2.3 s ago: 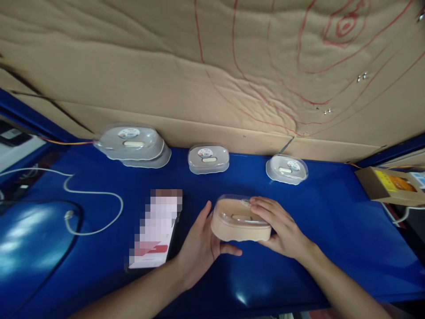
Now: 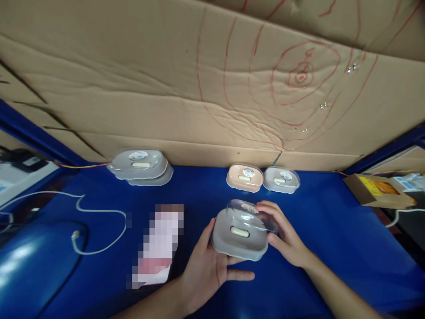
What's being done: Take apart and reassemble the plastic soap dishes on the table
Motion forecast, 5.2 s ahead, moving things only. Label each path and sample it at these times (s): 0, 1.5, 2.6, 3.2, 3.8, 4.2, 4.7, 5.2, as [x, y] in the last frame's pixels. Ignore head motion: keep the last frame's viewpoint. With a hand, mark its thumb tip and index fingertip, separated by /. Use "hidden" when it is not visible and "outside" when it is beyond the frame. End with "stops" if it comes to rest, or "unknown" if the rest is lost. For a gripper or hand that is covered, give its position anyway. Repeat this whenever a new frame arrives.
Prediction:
gray slotted soap dish tray: [240, 235] [259, 242] [248, 235] [249, 234] [261, 230] [258, 241] [248, 244] [246, 249]
clear soap dish lid with sticker: [251, 215] [247, 201] stops
cream soap dish base: [240, 234] [254, 262] [265, 294] [257, 293] [259, 287] [249, 270] [249, 252] [247, 254]
left hand: [219, 220]/[248, 226] [253, 272]/[247, 225] [255, 310]/[257, 293] [241, 275]/[249, 269] outside/[264, 274] [253, 289]/[233, 222] [250, 278]/[237, 225] [238, 245]/[233, 228]
right hand: [266, 238]/[257, 210] [271, 264]/[252, 229] [262, 244]/[250, 227] [259, 281]/[259, 272] [280, 243]/[268, 232] [278, 260]/[265, 249] [259, 269]/[249, 258] [259, 260]/[248, 243]

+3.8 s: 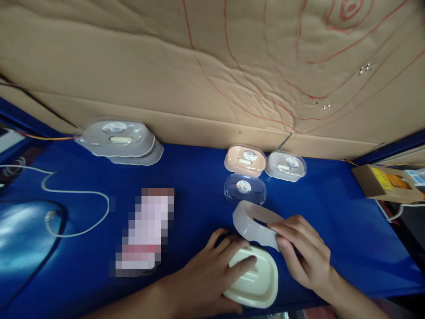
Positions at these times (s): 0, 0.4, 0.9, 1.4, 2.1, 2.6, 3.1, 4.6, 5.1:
gray slotted soap dish tray: [259, 224] [256, 236] [243, 237] [241, 242] [234, 236] [230, 228] [235, 238] [237, 235] [238, 236]
clear soap dish lid with sticker: [245, 189] [245, 189] [245, 189] [245, 189] [238, 212] [242, 214] [235, 235] [238, 233] [239, 233]
cream soap dish base: [251, 276] [242, 258] [243, 239] [241, 242] [234, 236] [231, 228] [234, 237] [236, 234] [237, 235]
left hand: [241, 311]/[258, 265] [245, 282]/[227, 212] [242, 269]/[232, 215] [232, 239]/[227, 218] [215, 211]/[217, 208] [215, 210]/[218, 202] [222, 209]/[228, 206] [221, 212]/[229, 211] [228, 220]/[229, 213]
right hand: [279, 238]/[268, 228] [276, 258]/[262, 246] [254, 266]/[244, 252] [254, 254]/[243, 235] [262, 233]/[254, 213] [251, 246]/[255, 230] [257, 265]/[243, 268] [243, 263]/[239, 229] [244, 271]/[239, 218]

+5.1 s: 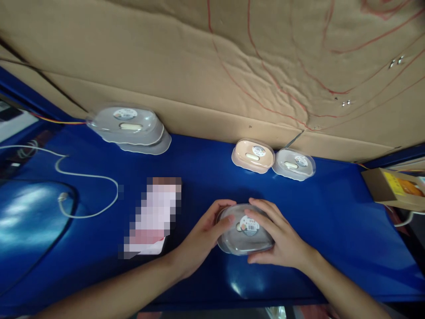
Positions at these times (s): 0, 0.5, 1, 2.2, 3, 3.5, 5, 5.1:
peach slotted soap dish tray: [253, 157] [253, 157] [253, 157] [236, 211] [240, 218] [242, 218] [258, 189] [258, 189]
clear soap dish lid with sticker: [254, 153] [254, 153] [254, 153] [239, 205] [252, 161] stops
cream soap dish base: [252, 158] [252, 158] [252, 158] [235, 210] [239, 218] [236, 234] [244, 232] [244, 232]
gray slotted soap dish tray: [244, 229] [244, 220] [213, 160] [205, 153] stops
clear soap dish lid with sticker: [246, 226] [245, 216] [213, 156] [205, 148] stops
cream soap dish base: [243, 229] [245, 219] [212, 160] [206, 153] stops
left hand: [235, 213]/[236, 206] [242, 238]/[246, 208] [205, 169]/[211, 154] [217, 191]/[237, 193] [220, 197]/[240, 201] [218, 197]/[240, 201] [239, 245]/[247, 218] [241, 252]/[247, 217]
right hand: [247, 264]/[245, 212] [247, 239]/[248, 207] [252, 227]/[252, 198] [245, 231]/[246, 196] [252, 213]/[247, 178] [254, 243]/[245, 208] [254, 249]/[246, 219] [262, 221]/[254, 205]

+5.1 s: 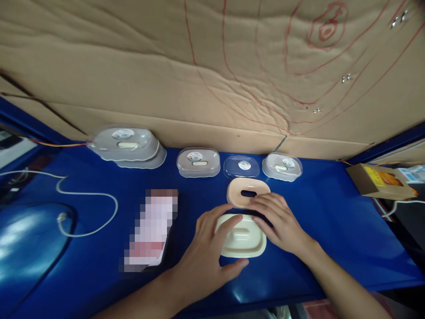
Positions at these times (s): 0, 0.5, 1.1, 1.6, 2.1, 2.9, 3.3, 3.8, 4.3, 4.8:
peach slotted soap dish tray: [248, 192] [250, 194] [237, 219] [237, 220] [239, 221] [237, 220] [238, 219] [240, 206] [239, 165] [239, 165]
clear soap dish lid with sticker: [241, 167] [241, 167] [241, 167] [241, 167] [242, 182] [237, 216] [239, 215] [240, 202] [240, 161] [240, 161]
cream soap dish base: [241, 236] [241, 227] [237, 221] [237, 222] [238, 222] [236, 221] [236, 220] [238, 207] [239, 166] [239, 166]
light gray slotted soap dish tray: [282, 167] [282, 167] [282, 167] [282, 167] [282, 167] [282, 167] [282, 167] [282, 167] [282, 167] [273, 192]
clear soap dish lid with sticker: [283, 164] [283, 164] [283, 164] [283, 164] [283, 164] [283, 164] [283, 164] [283, 164] [283, 164] [273, 187]
cream soap dish base: [281, 168] [281, 168] [281, 168] [281, 168] [281, 168] [281, 168] [281, 168] [281, 168] [276, 179] [271, 192]
left hand: [238, 255]/[241, 219] [226, 244]/[231, 202] [227, 237]/[231, 203] [227, 236]/[233, 205] [228, 239]/[231, 202] [228, 237]/[226, 195] [228, 235]/[228, 198] [226, 232]/[226, 197] [228, 232]/[233, 205] [229, 231]/[235, 208]
right hand: [255, 222]/[247, 207] [258, 209]/[252, 201] [245, 244]/[238, 238] [242, 245]/[234, 238] [248, 194]/[245, 178] [249, 239]/[242, 217] [249, 240]/[242, 222] [250, 225]/[244, 205] [251, 182]/[253, 158] [272, 205]/[271, 178]

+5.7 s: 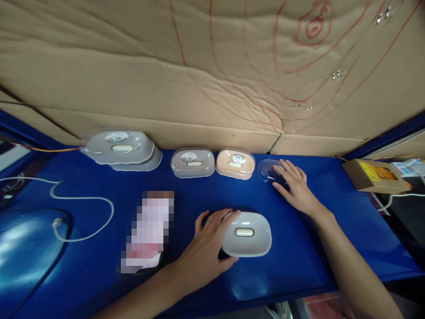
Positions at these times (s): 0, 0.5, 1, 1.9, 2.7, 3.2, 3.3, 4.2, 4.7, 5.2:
peach slotted soap dish tray: [235, 164] [235, 164] [235, 164] [235, 164] [243, 176] [240, 211] [238, 209] [238, 214] [241, 205] [236, 186]
clear soap dish lid with sticker: [236, 160] [236, 160] [236, 160] [236, 160] [243, 172] [243, 205] [248, 197] [242, 163] stops
cream soap dish base: [235, 165] [235, 165] [235, 165] [235, 165] [243, 177] [238, 212] [237, 210] [238, 215] [236, 225] [232, 235]
light gray slotted soap dish tray: [246, 234] [247, 230] [274, 196] [283, 187] stops
cream soap dish base: [245, 234] [247, 230] [254, 251] [276, 221] [281, 224] [288, 233] stops
left hand: [228, 253]/[239, 214] [235, 257]/[231, 207] [233, 272]/[251, 246] [198, 173]/[196, 153] [236, 188]/[246, 169] [236, 229]/[233, 185] [235, 228]/[227, 182] [238, 232]/[222, 191] [229, 234]/[225, 190] [213, 259]/[231, 214]
right hand: [274, 184]/[273, 168] [254, 256]/[240, 214] [276, 212]/[270, 190] [272, 226]/[261, 201] [266, 213]/[257, 208] [253, 225]/[247, 193] [257, 214]/[251, 186] [244, 234]/[233, 197] [245, 217]/[239, 190] [235, 201]/[232, 179]

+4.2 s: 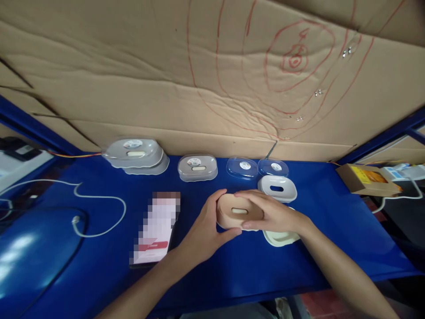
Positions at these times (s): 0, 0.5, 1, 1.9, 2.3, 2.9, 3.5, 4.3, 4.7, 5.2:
peach slotted soap dish tray: [239, 212] [241, 204] [237, 188] [239, 187] [239, 187] [226, 206] [225, 212] stops
clear soap dish lid with sticker: [242, 168] [242, 168] [242, 168] [242, 168] [242, 168] [242, 168] [242, 168] [243, 172] [236, 180] [226, 207]
cream soap dish base: [239, 214] [237, 223] [233, 235] [237, 218] [235, 229] [227, 228] [226, 219] [228, 215] stops
left hand: [239, 229]/[224, 192] [231, 233]/[227, 191] [216, 256]/[232, 214] [218, 201]/[222, 192] [216, 205]/[237, 208] [210, 199]/[230, 198] [208, 198]/[227, 198] [212, 198]/[226, 198] [209, 195]/[225, 196] [209, 196]/[228, 196]
right hand: [244, 230]/[234, 196] [245, 215]/[240, 191] [236, 202]/[234, 182] [237, 241]/[231, 218] [246, 223]/[235, 210] [246, 223]/[238, 215] [244, 229]/[232, 222] [242, 187]/[242, 168] [242, 192]/[239, 174] [241, 228]/[225, 198]

